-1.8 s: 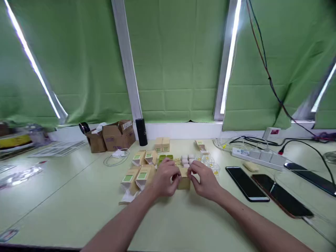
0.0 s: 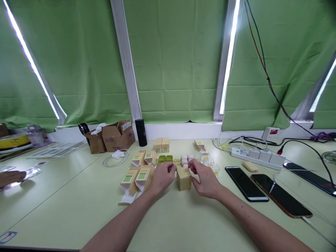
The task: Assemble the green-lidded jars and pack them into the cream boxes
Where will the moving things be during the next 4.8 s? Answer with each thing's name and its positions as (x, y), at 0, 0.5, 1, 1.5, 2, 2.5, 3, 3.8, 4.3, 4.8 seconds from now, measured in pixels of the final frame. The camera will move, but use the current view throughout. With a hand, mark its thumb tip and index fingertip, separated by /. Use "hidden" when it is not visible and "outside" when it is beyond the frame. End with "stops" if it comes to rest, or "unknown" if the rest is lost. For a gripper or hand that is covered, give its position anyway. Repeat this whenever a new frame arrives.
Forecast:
closed cream box with green label: (184, 178) (185, 178) (186, 178) (187, 179) (179, 145) (175, 147) (172, 143) stops
left hand: (175, 166)/(174, 175) (178, 167)/(176, 178) (181, 171)/(182, 166) (184, 182)/(191, 168) (176, 147)/(182, 138) (174, 149)/(178, 142) (177, 155)/(179, 150) (179, 156)/(178, 146) (181, 152)/(179, 148) unknown
right hand: (194, 179)/(191, 170) (194, 172)/(193, 167) (199, 184)/(195, 182) (196, 183)/(194, 182) stops

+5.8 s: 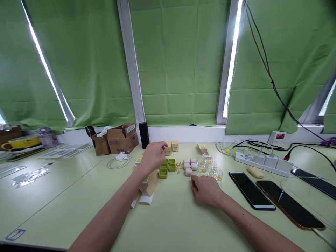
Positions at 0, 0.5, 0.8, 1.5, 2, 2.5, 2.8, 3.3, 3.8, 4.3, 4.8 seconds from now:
green square jar lid: (163, 174) (163, 174) (165, 173) (166, 175) (168, 175) (180, 170) (184, 173) (185, 171) (185, 171) (185, 173) (183, 174)
left hand: (166, 149)/(168, 150) (161, 173)/(162, 173) (161, 176)/(161, 176) (159, 178)/(162, 182) (162, 176)/(164, 181) (175, 175)/(177, 180) (178, 178)/(180, 184) (179, 177)/(182, 164) (180, 177)/(183, 167) (182, 174)/(182, 169) (182, 169)/(182, 173)
right hand: (196, 187)/(196, 187) (196, 187)/(196, 187) (196, 188)/(196, 186) (195, 188)/(196, 187) (193, 188)/(194, 185) (191, 181)/(189, 171) (190, 180)/(188, 168) (191, 178)/(192, 165) (191, 178)/(191, 165) (191, 178)/(189, 166) (190, 180)/(187, 170)

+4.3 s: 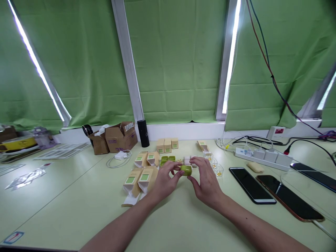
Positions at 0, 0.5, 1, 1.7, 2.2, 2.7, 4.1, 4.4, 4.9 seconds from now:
green square jar lid: (186, 170) (184, 171) (186, 168) (188, 170) (181, 164) (173, 158) (180, 156) (182, 163) (183, 166)
small gold ring pull: hidden hidden hidden hidden hidden (180, 168) (195, 166) (192, 168) (194, 165)
left hand: (182, 171)/(182, 166) (183, 166)/(182, 171) (181, 169)/(182, 169) (184, 175)/(182, 161) (182, 171)/(182, 159) (175, 163)/(172, 151) (181, 162)/(178, 150) (183, 170)/(180, 158) (184, 172)/(182, 160)
right hand: (192, 175)/(190, 163) (191, 177)/(187, 167) (190, 175)/(190, 165) (190, 171)/(187, 166) (191, 167)/(187, 165) (183, 172)/(180, 172) (197, 164)/(198, 165) (193, 167)/(192, 166) (197, 162)/(197, 167)

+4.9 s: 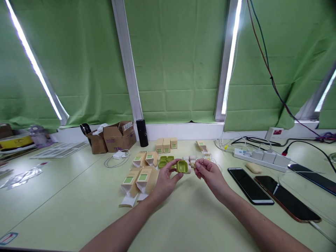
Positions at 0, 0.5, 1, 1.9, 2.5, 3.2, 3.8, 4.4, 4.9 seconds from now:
green square jar lid: (182, 167) (184, 169) (185, 171) (185, 173) (186, 174) (186, 175) (185, 171) stops
small gold ring pull: (193, 166) (193, 166) (192, 170) (189, 173) (190, 173) (190, 174) hidden hidden (182, 171)
left hand: (183, 173)/(181, 161) (186, 176)/(183, 162) (186, 178)/(185, 164) (188, 181)/(189, 167) (188, 182)/(189, 167) (188, 183)/(190, 168) (185, 178)/(186, 164) (189, 180)/(186, 164) (182, 172)/(182, 173)
right hand: (196, 163)/(196, 167) (193, 166)/(194, 165) (193, 171)/(191, 170) (194, 173)/(189, 172) (193, 173)/(189, 175) (192, 174)/(188, 177) (193, 177)/(187, 163) stops

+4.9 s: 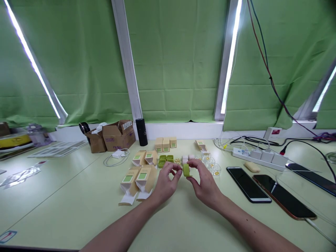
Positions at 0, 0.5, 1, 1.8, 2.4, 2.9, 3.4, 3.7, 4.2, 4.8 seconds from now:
left hand: (181, 170)/(182, 171) (183, 171)/(182, 174) (183, 170)/(182, 174) (183, 170)/(181, 174) (182, 169)/(180, 173) (181, 169)/(179, 173) (181, 172)/(180, 163) (182, 176)/(184, 164) stops
right hand: (191, 176)/(187, 165) (191, 178)/(186, 167) (190, 177)/(186, 167) (190, 178)/(187, 166) (190, 177)/(187, 165) (191, 176)/(187, 164) (192, 175)/(187, 163) (192, 176)/(186, 163) (192, 176)/(185, 171) (191, 175)/(183, 170)

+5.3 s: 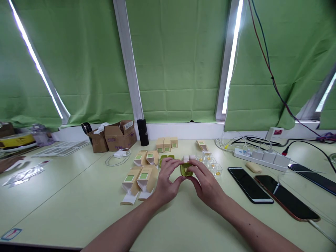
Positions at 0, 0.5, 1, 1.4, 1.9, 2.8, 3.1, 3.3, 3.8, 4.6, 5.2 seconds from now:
green square jar lid: (186, 169) (186, 169) (186, 169) (185, 168) (184, 168) (187, 171) (182, 168) (179, 163) stops
small white rounded insert: hidden hidden hidden hidden hidden hidden hidden (188, 168) (187, 167) (188, 157) (190, 161)
left hand: (184, 175)/(184, 165) (185, 175)/(185, 165) (185, 175)/(184, 164) (184, 171)/(182, 162) (180, 164)/(180, 172) (185, 180)/(186, 161) (185, 176)/(182, 162) (182, 169)/(177, 158) (177, 164)/(178, 160) (174, 161)/(175, 163) (176, 162)/(178, 162)
right hand: (192, 175)/(185, 172) (192, 176)/(184, 172) (192, 176)/(188, 169) (191, 178)/(188, 164) (191, 180)/(187, 162) (190, 174)/(187, 166) (194, 166)/(190, 163) (193, 167)/(193, 161) (192, 172)/(188, 165) (190, 157)/(188, 157) (194, 161)/(191, 159)

